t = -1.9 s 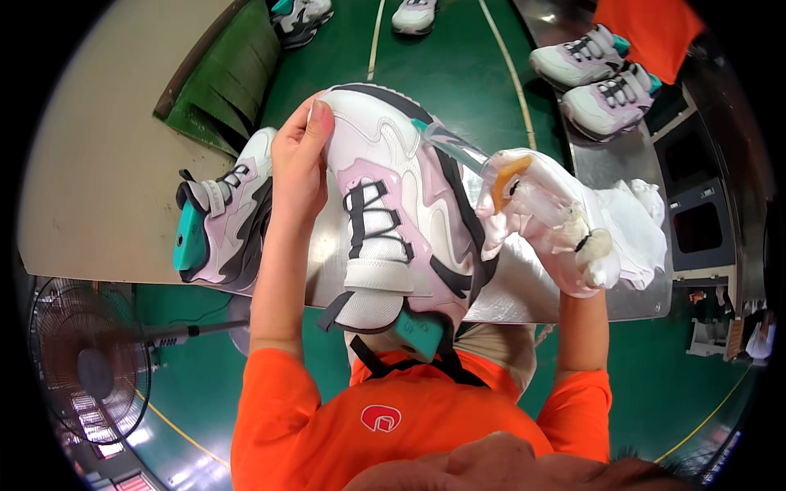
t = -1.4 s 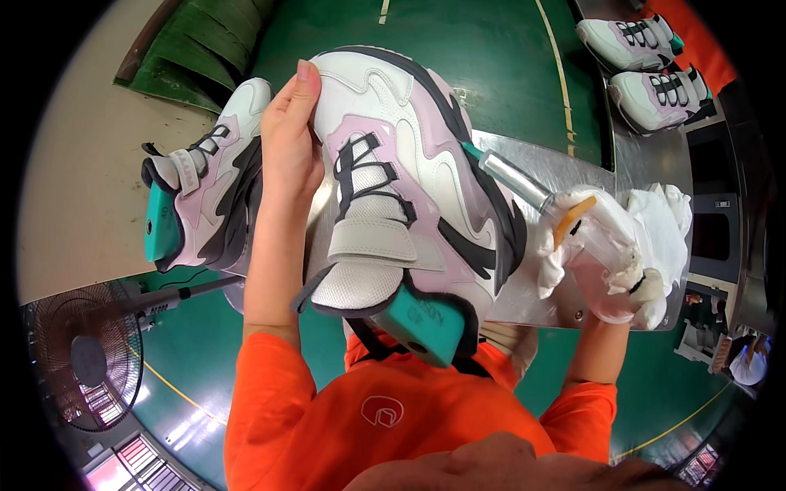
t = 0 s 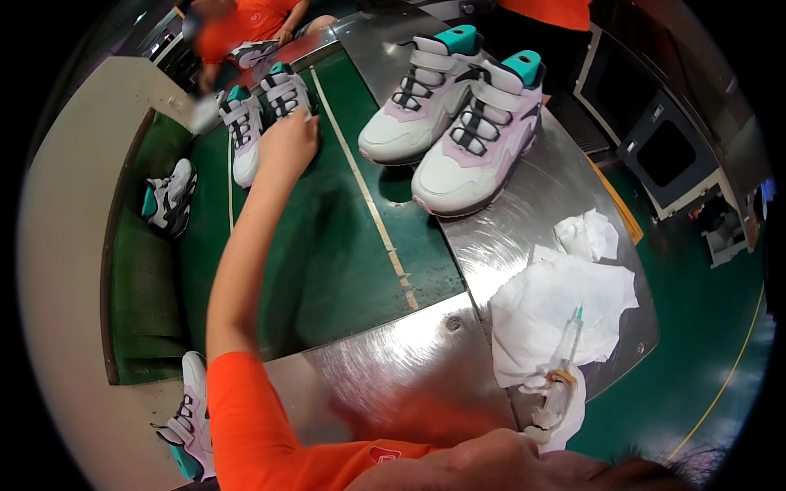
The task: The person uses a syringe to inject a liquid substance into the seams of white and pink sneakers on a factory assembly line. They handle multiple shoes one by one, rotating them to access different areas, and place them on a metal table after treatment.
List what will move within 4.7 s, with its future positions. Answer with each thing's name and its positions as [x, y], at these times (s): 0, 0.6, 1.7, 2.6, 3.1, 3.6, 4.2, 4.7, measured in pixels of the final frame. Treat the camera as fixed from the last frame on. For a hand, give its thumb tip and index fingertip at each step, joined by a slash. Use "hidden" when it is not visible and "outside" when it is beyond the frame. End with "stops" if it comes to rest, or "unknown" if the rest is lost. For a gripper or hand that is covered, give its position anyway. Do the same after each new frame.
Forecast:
clear syringe with teal tip: [564, 362] [547, 354] [584, 409] [439, 454] [437, 451] [435, 468] [479, 478] [512, 478]
white and pink sneaker: [286, 96] [262, 232] stops
white and pink sneaker: [479, 141] [432, 181] [354, 451] [346, 449] [346, 446] [348, 448] [352, 452] [363, 454]
left hand: [319, 122]/[312, 114] [356, 167]/[403, 136] outside outside outside outside [324, 490]/outside outside
right hand: [514, 432]/[554, 370] [505, 402]/[549, 334] [585, 475]/[595, 381] outside/[445, 436] outside/[445, 432] outside/[451, 441] outside/[492, 456] outside/[519, 455]

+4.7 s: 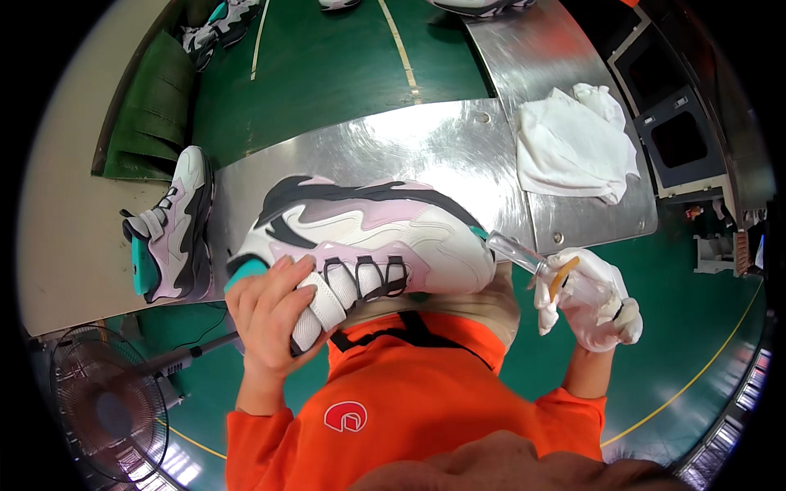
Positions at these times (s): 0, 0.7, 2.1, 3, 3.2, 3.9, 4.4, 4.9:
clear syringe with teal tip: [544, 268] [549, 302] [496, 297] [255, 143] [276, 141] [467, 188] [427, 195] [409, 191]
white and pink sneaker: [362, 245] [371, 259] [357, 213] [263, 206] [272, 204] [309, 189] [321, 210] [317, 210]
left hand: [332, 309]/[307, 291] [344, 323]/[326, 319] [473, 222]/[475, 190] [173, 162]/[193, 123] [181, 159]/[202, 129] [286, 229]/[250, 188] [320, 195]/[284, 169] [326, 199]/[291, 174]
right hand: [642, 343]/[543, 258] [604, 380]/[538, 289] [483, 390]/[494, 292] [337, 193]/[267, 126] [339, 172]/[284, 126] [431, 270]/[461, 188] [382, 256]/[382, 215] [372, 251]/[367, 211]

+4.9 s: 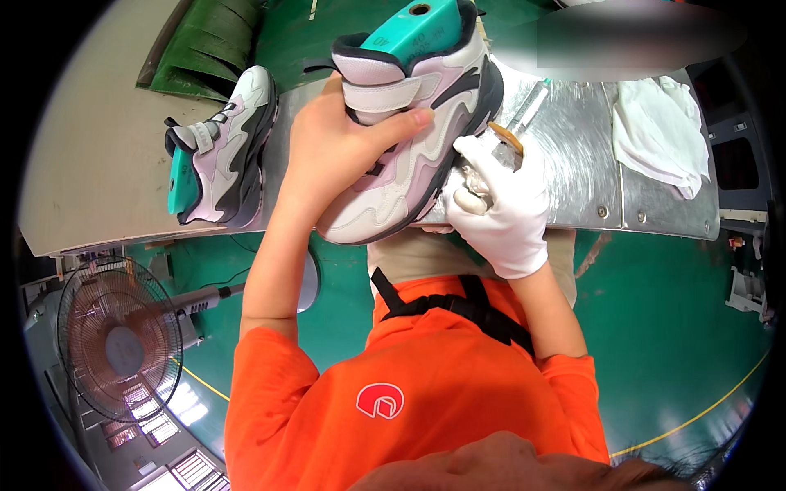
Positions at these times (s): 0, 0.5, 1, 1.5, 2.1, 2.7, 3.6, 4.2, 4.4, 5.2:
clear syringe with teal tip: [512, 131] [555, 141] [544, 97] [581, 86] [650, 165] [600, 112] [574, 78] [575, 76] [572, 76] [603, 105]
white and pink sneaker: [408, 133] [405, 126] [407, 126] [413, 127] [430, 43] [469, 80] [474, 85] [472, 82] [471, 82] [462, 74]
left hand: [426, 118]/[380, 94] [423, 114]/[373, 86] [419, 106]/[372, 79] [430, 108]/[378, 81] [428, 1]/[405, 7] [474, 40]/[438, 29] [497, 55]/[450, 32] [492, 54]/[446, 32] [497, 55]/[450, 33] [463, 33]/[435, 27]
right hand: [459, 190]/[465, 142] [507, 200]/[518, 181] [485, 142]/[503, 113] [516, 115]/[537, 100] [590, 178]/[654, 148] [539, 165]/[562, 113] [514, 138]/[539, 82] [517, 138]/[538, 84] [509, 139]/[534, 79] [545, 166]/[583, 109]

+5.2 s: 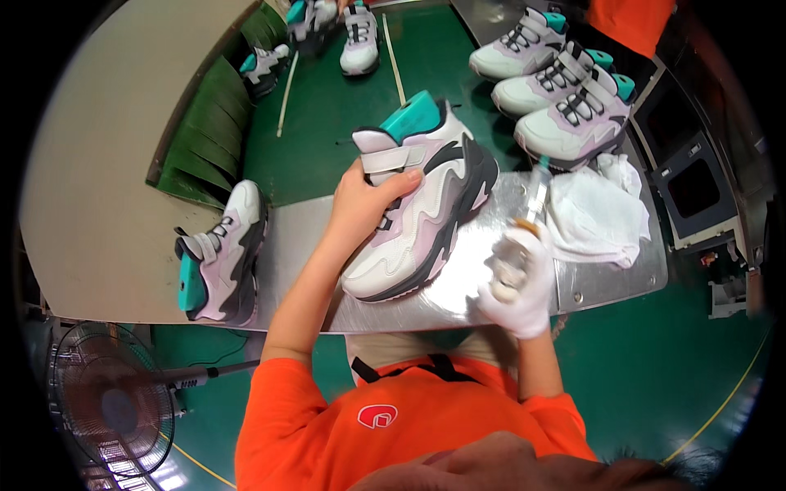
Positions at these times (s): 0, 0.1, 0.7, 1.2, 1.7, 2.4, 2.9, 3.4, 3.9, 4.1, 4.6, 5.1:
clear syringe with teal tip: [529, 221] [561, 239] [607, 265] [604, 279] [593, 248] [591, 251] [593, 255] [522, 272] [469, 261] [468, 262] [472, 263] [499, 280]
white and pink sneaker: [418, 203] [408, 194] [416, 51] [413, 57] [413, 57] [413, 57] [413, 57] [413, 57] [413, 57] [413, 57] [413, 57] hidden
white and pink sneaker: [516, 49] [516, 49] [516, 49] [516, 49] [466, 35] [389, 286] [375, 294] [369, 283] [362, 283] [361, 284] [364, 284] [372, 284]
left hand: [416, 174]/[396, 159] [402, 156]/[389, 148] [422, 29]/[396, 32] [509, 35]/[547, 40] [448, 24]/[465, 13] [368, 345]/[382, 340] [345, 332]/[348, 324] [352, 330]/[355, 319] [352, 325]/[355, 316] stops
right hand: [483, 279]/[510, 231] [510, 289]/[549, 239] [551, 294]/[609, 269] [549, 306]/[599, 282] [542, 282]/[599, 240] [563, 293]/[591, 241] [578, 305]/[597, 246] [588, 313]/[532, 251] [535, 267]/[457, 255] [536, 268]/[455, 254] [567, 290]/[483, 251] [597, 332]/[514, 266]

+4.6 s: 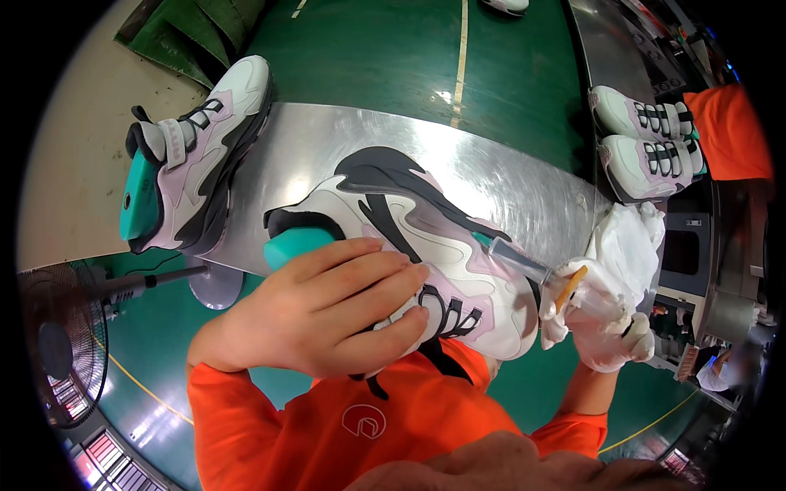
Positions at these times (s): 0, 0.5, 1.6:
clear syringe with teal tip: [553, 279] [569, 306] [571, 349]
white and pink sneaker: [411, 255] [421, 258] [417, 288]
left hand: [391, 313]/[412, 315] [390, 314]/[405, 306] [394, 356]/[389, 349]
right hand: [643, 357]/[559, 265] [642, 395]/[577, 290] [607, 416]/[562, 332]

